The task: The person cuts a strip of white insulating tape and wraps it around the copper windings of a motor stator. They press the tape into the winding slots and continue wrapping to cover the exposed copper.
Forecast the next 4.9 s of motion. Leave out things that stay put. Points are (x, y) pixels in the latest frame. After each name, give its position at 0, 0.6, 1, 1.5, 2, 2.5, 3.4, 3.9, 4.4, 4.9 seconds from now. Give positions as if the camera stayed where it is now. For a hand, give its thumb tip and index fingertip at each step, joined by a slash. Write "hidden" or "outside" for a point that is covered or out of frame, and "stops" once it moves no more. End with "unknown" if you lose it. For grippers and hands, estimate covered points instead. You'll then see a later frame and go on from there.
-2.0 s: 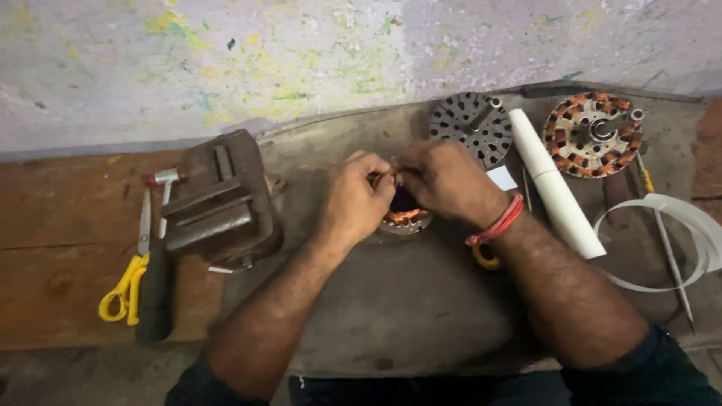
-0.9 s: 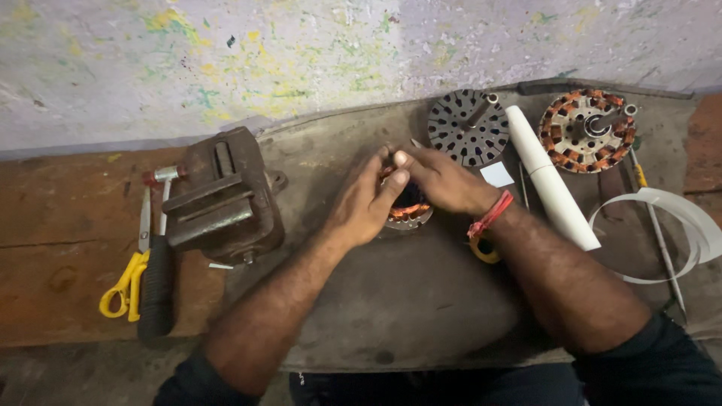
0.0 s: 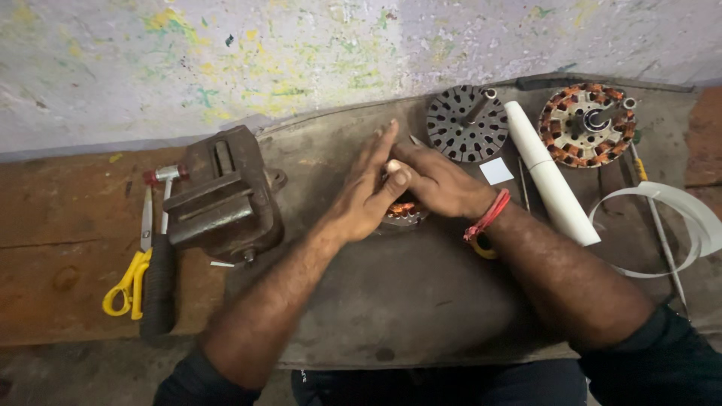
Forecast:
left hand: (405, 175)/(391, 124) (370, 175)/(330, 110) (395, 164)/(367, 93) (411, 244)/(414, 198) (403, 213)/(419, 179) (390, 216)/(415, 163) (394, 219)/(391, 201) (392, 217)/(382, 206) (403, 221)/(396, 162) (399, 231)/(394, 142)
right hand: (396, 170)/(386, 148) (478, 100)/(427, 91) (447, 117)/(415, 97) (476, 98)/(441, 86) (441, 117)/(412, 110) (432, 120)/(409, 114) (420, 216)/(416, 201) (415, 212)/(419, 205) (454, 155)/(439, 143) (524, 190)/(556, 155)

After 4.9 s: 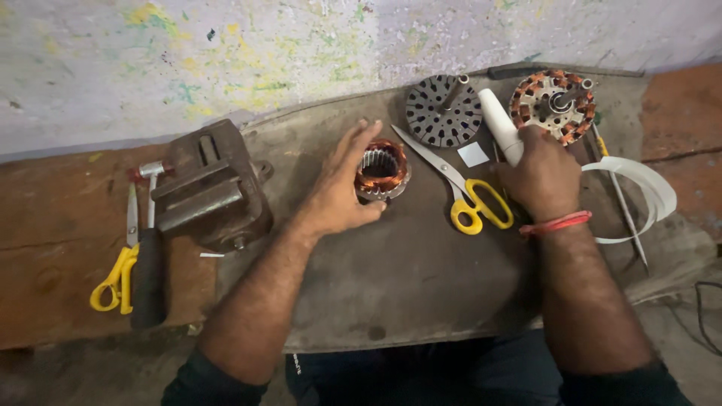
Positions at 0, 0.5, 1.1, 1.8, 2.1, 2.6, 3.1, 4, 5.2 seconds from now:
white paper roll: (518, 155) (471, 133) (438, 170) (438, 170) (438, 170) (438, 170) (450, 151) (510, 147) (510, 147)
long white insulating strip: (637, 171) (637, 171) (643, 186) (313, 77) (329, 78) (388, 102) (343, 75) (351, 81) (352, 49)
large yellow-handled scissors: (458, 183) (458, 183) (458, 183) (458, 183) (458, 183) (458, 183) (458, 183) (444, 180) (412, 139)
left hand: (384, 208)/(375, 122) (355, 152)/(342, 118) (341, 138)/(339, 132) (355, 91)/(356, 72) (350, 92)/(353, 87) (389, 133)/(387, 115) (356, 104)/(351, 102) (363, 123)/(362, 102) (359, 63)/(357, 77)
right hand: (495, 168)/(521, 134) (464, 162)/(481, 114) (557, 161)/(567, 152) (394, 149)/(387, 146) (399, 131)/(393, 123) (396, 115)/(400, 103) (447, 169)/(459, 138) (461, 218)/(462, 186) (441, 185)/(414, 139)

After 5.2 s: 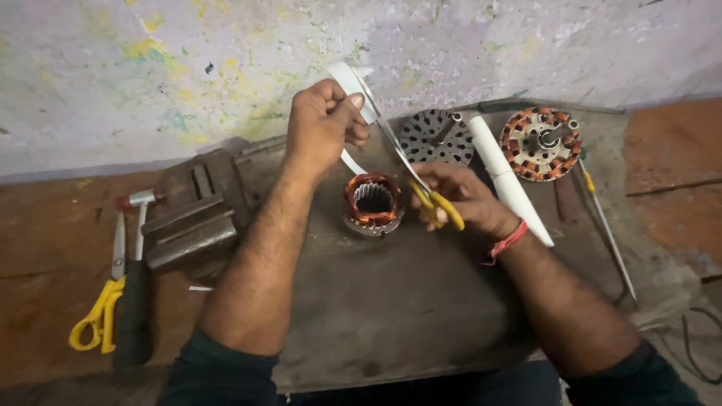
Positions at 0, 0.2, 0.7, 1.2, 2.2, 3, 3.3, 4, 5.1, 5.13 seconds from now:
long white insulating strip: (349, 82) (346, 83) (340, 87) (350, 88) (346, 89) (347, 94) (338, 89) (343, 92) (344, 98) (345, 98)
large yellow-handled scissors: (413, 175) (409, 172) (399, 186) (395, 196) (392, 201) (397, 198) (395, 203) stops
left hand: (357, 97)/(354, 110) (357, 101)/(356, 111) (360, 111)/(355, 124) (368, 117)/(359, 129) (366, 120)/(359, 133) (375, 134)/(375, 139) (352, 114)/(355, 120) (355, 116)/(360, 122) (348, 112)/(354, 116) (348, 113)/(354, 117)
right hand: (437, 215)/(409, 170) (435, 217)/(406, 171) (427, 226)/(404, 182) (424, 238)/(405, 194) (427, 243)/(405, 197) (430, 244)/(409, 193) (432, 247)/(409, 196) (424, 239)/(407, 196) (430, 248)/(409, 198) (431, 247)/(410, 198)

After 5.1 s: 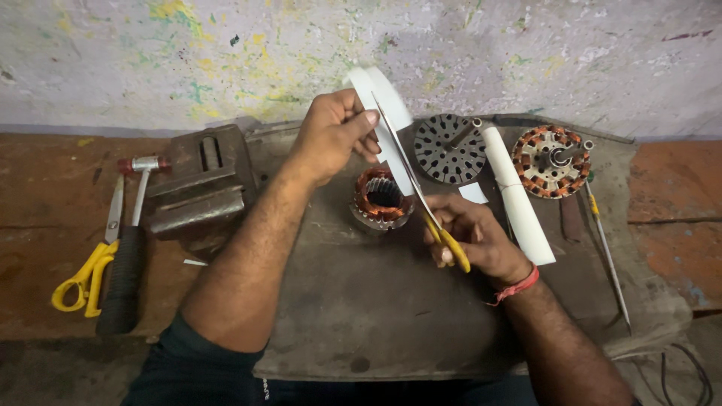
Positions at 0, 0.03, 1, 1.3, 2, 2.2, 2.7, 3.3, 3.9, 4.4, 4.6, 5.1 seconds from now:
long white insulating strip: (372, 99) (373, 99) (382, 104) (370, 92) (378, 104) (389, 110) (381, 111) (399, 123) (391, 121) (356, 130) (361, 112) (373, 106)
left hand: (374, 114)/(379, 118) (373, 114)/(379, 119) (381, 114)/(381, 122) (371, 108)/(371, 112) (373, 110)/(371, 117) (388, 121)/(384, 128) (373, 106)/(373, 115) (394, 124)/(398, 129) (391, 126)/(393, 130) (363, 112)/(364, 108) (357, 109)/(360, 107) (361, 103)/(360, 107)

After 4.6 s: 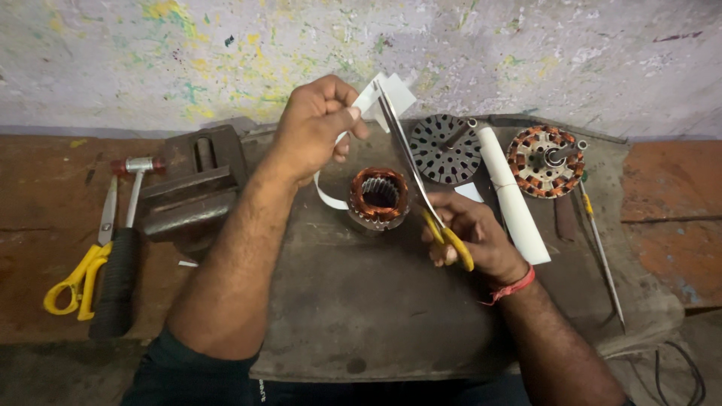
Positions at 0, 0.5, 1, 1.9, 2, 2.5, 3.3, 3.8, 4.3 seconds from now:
long white insulating strip: (359, 113) (370, 107) (377, 92) (396, 125) (397, 124) (406, 142) stops
large yellow-handled scissors: (425, 200) (425, 205) (423, 208) (424, 209) (423, 207) (429, 209) (448, 223) (440, 226) (440, 226)
small white insulating piece: hidden hidden hidden hidden hidden (381, 128) (388, 119) (414, 164) (391, 137)
left hand: (355, 111)/(358, 108) (358, 105)/(358, 108) (362, 109)/(361, 113) (374, 126)/(374, 133) (373, 125)/(373, 133) (375, 131)/(377, 135) (383, 134)/(375, 127) (408, 156)/(405, 151) (392, 138)/(393, 126)
right hand: (445, 257)/(425, 201) (444, 253)/(425, 205) (446, 260)/(421, 208) (439, 253)/(422, 207) (438, 251)/(423, 208) (440, 253)/(430, 204) (455, 250)/(455, 245) (405, 170)/(411, 142) (404, 145)/(407, 141)

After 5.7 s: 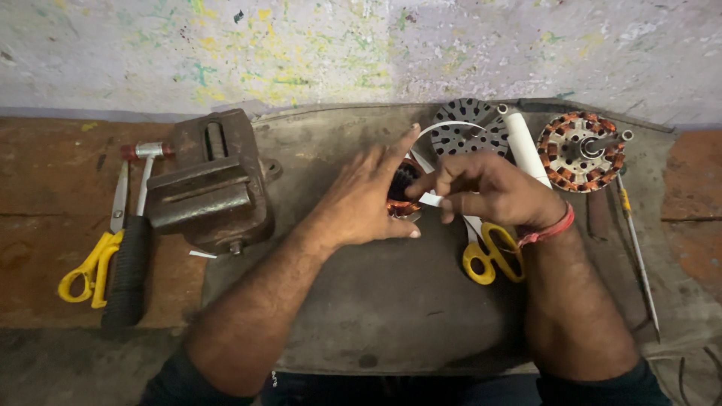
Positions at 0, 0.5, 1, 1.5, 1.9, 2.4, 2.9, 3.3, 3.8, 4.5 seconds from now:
small white insulating piece: (431, 200) (440, 182) (433, 188) (417, 192) (404, 202) (400, 203) (391, 205) (386, 206) (403, 205) (420, 119)
left hand: (416, 236)/(413, 124) (405, 241)/(420, 137) (390, 207)/(391, 199) (386, 209)/(384, 202) (387, 206)/(387, 199) (385, 205)/(385, 200) (376, 204)/(392, 186) (381, 204)/(384, 194) (388, 205)/(385, 198) (419, 229)/(404, 182)
right hand: (452, 206)/(449, 200) (452, 190)/(453, 185) (446, 196)/(448, 194) (432, 194)/(429, 186) (429, 201)/(417, 199) (422, 202)/(414, 198) (409, 210)/(405, 201) (416, 217)/(400, 208) (425, 203)/(415, 200) (439, 198)/(417, 185)

